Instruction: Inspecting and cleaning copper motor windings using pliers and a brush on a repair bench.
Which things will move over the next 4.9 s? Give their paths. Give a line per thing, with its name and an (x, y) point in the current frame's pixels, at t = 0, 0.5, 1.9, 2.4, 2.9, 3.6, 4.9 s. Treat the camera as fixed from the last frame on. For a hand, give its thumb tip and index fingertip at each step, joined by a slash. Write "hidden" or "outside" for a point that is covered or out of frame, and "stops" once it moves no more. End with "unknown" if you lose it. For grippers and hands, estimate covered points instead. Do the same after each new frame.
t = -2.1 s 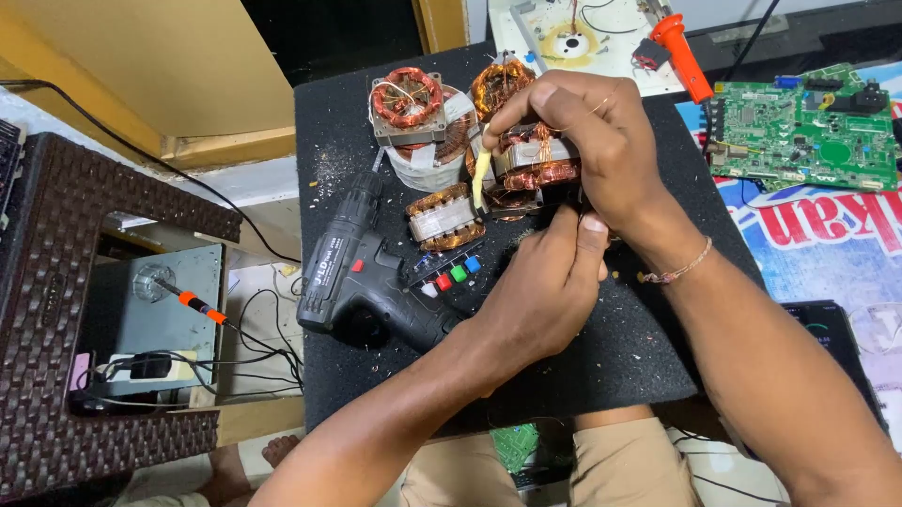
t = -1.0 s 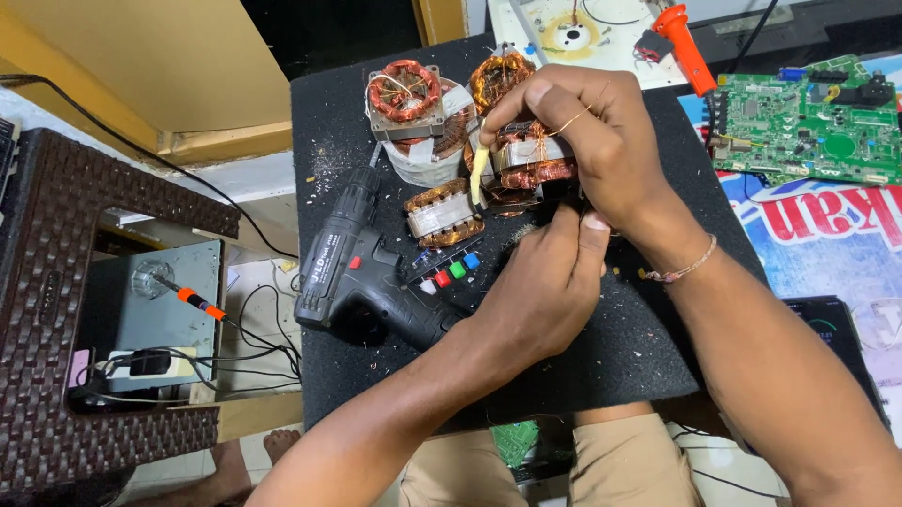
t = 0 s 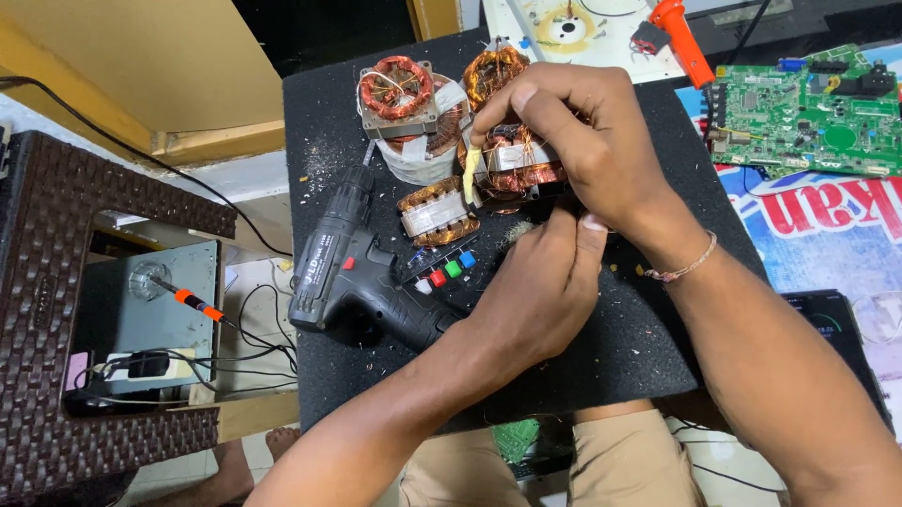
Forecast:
copper-wound motor stator with yellow sleeve: (524, 156) (525, 154) (525, 154) (524, 157) (520, 162) (519, 167) (542, 136)
left hand: (595, 230)/(581, 253) (596, 230)/(584, 248) (596, 227)/(586, 245) (594, 228)/(585, 250) (594, 231)/(585, 243) (597, 231)/(588, 242) (601, 220)/(599, 226)
right hand: (516, 102)/(481, 134) (517, 99)/(481, 134) (518, 97)/(482, 132) (518, 101)/(482, 136) (511, 105)/(478, 135) (509, 106)/(477, 138) (564, 69)/(507, 102)

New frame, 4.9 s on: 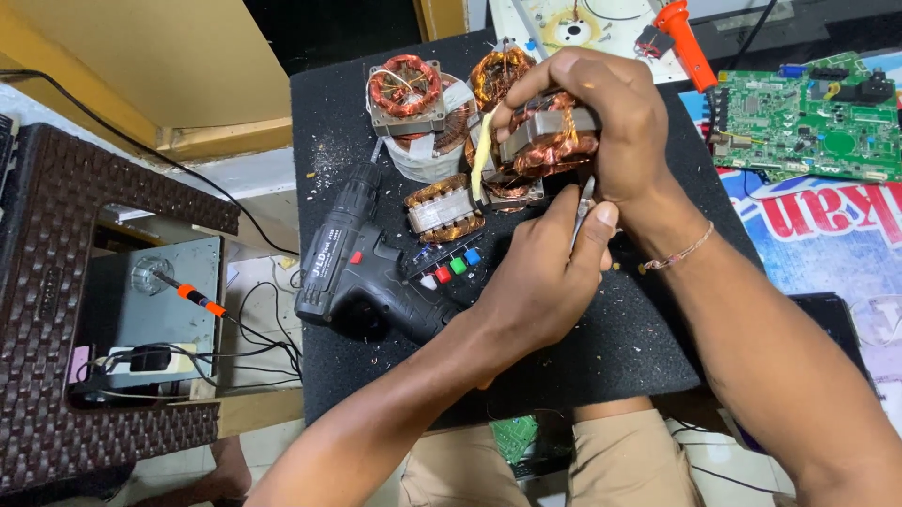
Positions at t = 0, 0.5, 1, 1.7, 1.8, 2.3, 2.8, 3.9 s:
right hand: (569, 69)/(513, 101) (589, 48)/(528, 86) (565, 73)/(511, 113) (571, 64)/(512, 108) (571, 64)/(512, 108) (573, 59)/(514, 101) (574, 56)/(513, 96) (559, 73)/(504, 116)

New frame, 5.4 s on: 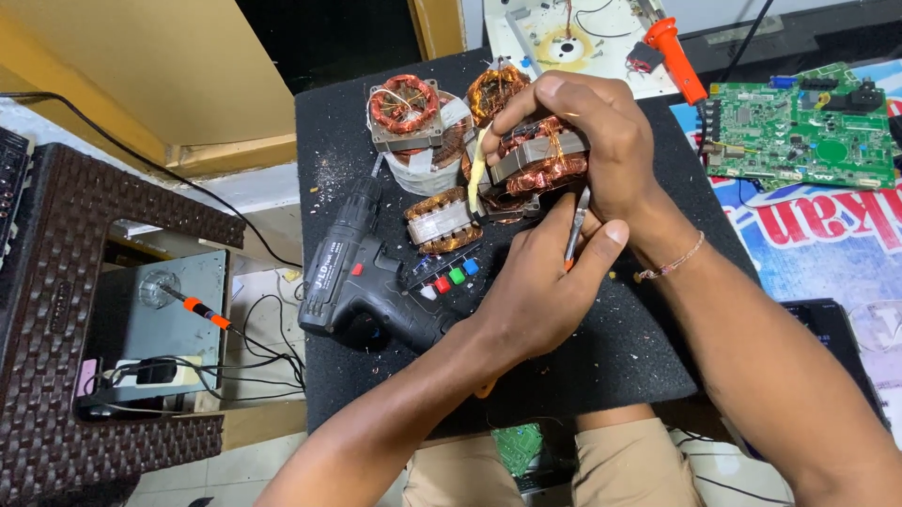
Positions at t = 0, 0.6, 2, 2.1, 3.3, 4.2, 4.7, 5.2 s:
orange-handled pliers: (575, 235) (578, 237) (575, 233) (569, 225) (555, 230) (573, 234) (573, 240) (575, 242)
left hand: (613, 235)/(606, 236) (617, 236)/(603, 244) (612, 233)/(607, 248) (608, 227)/(596, 250) (600, 220)/(589, 242) (600, 224)/(599, 241) (599, 231)/(596, 240) (601, 232)/(597, 250)
right hand: (550, 92)/(500, 132) (550, 95)/(500, 135) (550, 92)/(500, 130) (553, 89)/(502, 126) (541, 101)/(496, 137) (539, 105)/(495, 140) (529, 110)/(489, 144) (528, 116)/(489, 147)

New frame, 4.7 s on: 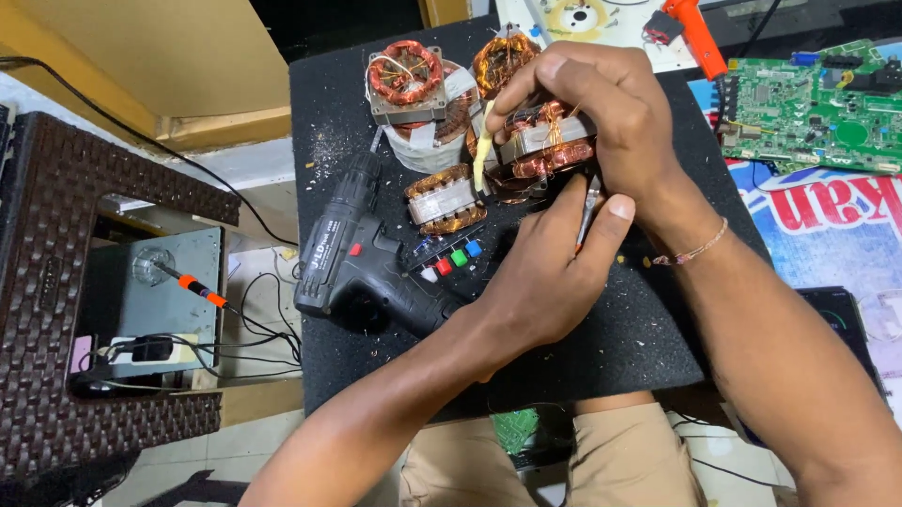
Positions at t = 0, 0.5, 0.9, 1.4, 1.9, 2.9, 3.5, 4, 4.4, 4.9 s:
copper-wound motor stator with yellow sleeve: (545, 138) (546, 144) (553, 131) (549, 133) (573, 106) (594, 76) (578, 103) (566, 115) (568, 125) (568, 124)
orange-handled pliers: (586, 220) (588, 223) (584, 212) (571, 203) (567, 197) (581, 204) (586, 205) stops
left hand: (616, 210)/(610, 220) (618, 212)/(612, 232) (619, 202)/(619, 231) (606, 198)/(616, 221) (599, 186)/(610, 211) (610, 204)/(627, 223) (610, 200)/(629, 223) (612, 199)/(626, 226) (612, 197)/(626, 225) (624, 207)/(630, 225)
right hand: (546, 74)/(500, 113) (546, 81)/(500, 116) (564, 56)/(505, 101) (563, 61)/(506, 105) (628, 9)/(557, 51) (663, 2)/outside (626, 28)/(561, 48) (606, 36)/(542, 61) (599, 51)/(538, 77) (597, 47)/(537, 76)

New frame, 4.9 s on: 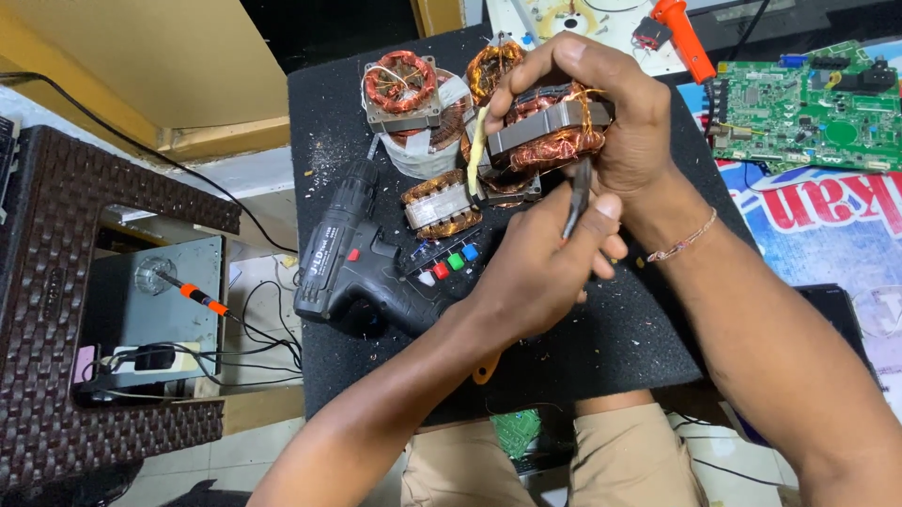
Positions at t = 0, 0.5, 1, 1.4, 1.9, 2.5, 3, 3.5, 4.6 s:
copper-wound motor stator with yellow sleeve: (550, 127) (545, 128) (542, 128) (542, 128) (540, 131) (541, 139) stops
orange-handled pliers: (576, 208) (591, 221) (592, 220) (592, 218) (593, 221) (597, 221) stops
left hand: (607, 205)/(615, 224) (617, 230)/(612, 232) (615, 231)/(608, 236) (618, 238)/(610, 231) (621, 242)/(607, 238) (624, 250)/(608, 227) (628, 253)/(601, 211) (629, 255)/(600, 213) (610, 241)/(596, 205)
right hand: (573, 55)/(520, 83) (570, 57)/(518, 84) (570, 56)/(518, 85) (563, 56)/(515, 85) (559, 59)/(508, 90) (556, 69)/(503, 99) (544, 82)/(494, 109) (542, 87)/(492, 112) (544, 80)/(500, 106)

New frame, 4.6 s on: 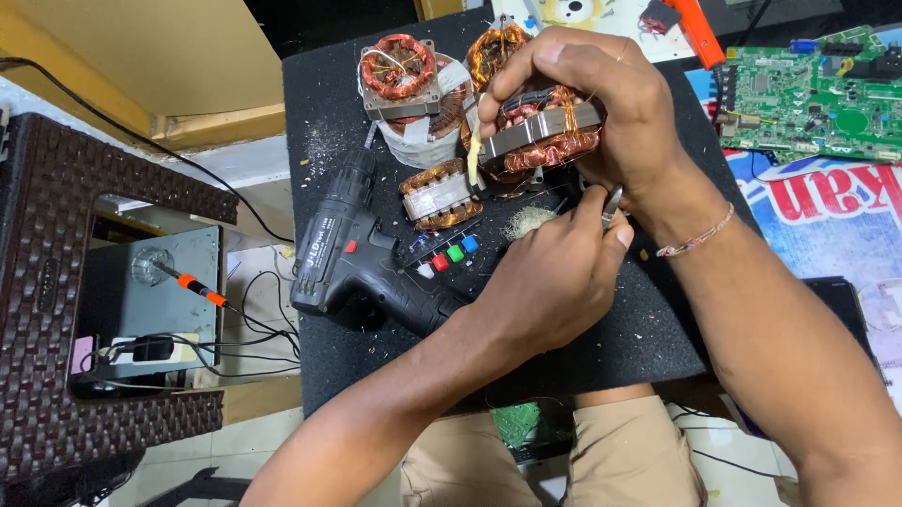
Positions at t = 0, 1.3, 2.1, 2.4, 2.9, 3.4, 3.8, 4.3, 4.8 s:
copper-wound motor stator with yellow sleeve: (541, 128) (542, 126) (542, 129) (540, 129) (538, 132) (537, 136) (536, 142) (530, 154) (530, 158)
left hand: (618, 233)/(603, 195) (625, 229)/(633, 240) (634, 236)/(627, 248) (634, 243)/(620, 247) (634, 244)/(620, 243) (631, 253)/(613, 236) (634, 255)/(609, 234) (634, 256)/(607, 245) (628, 251)/(605, 246)
right hand: (552, 61)/(504, 89) (556, 50)/(502, 83) (555, 56)/(502, 85) (551, 56)/(499, 88) (552, 65)/(497, 90) (545, 72)/(490, 98) (541, 73)/(487, 105) (530, 88)/(482, 117) (521, 94)/(476, 123)

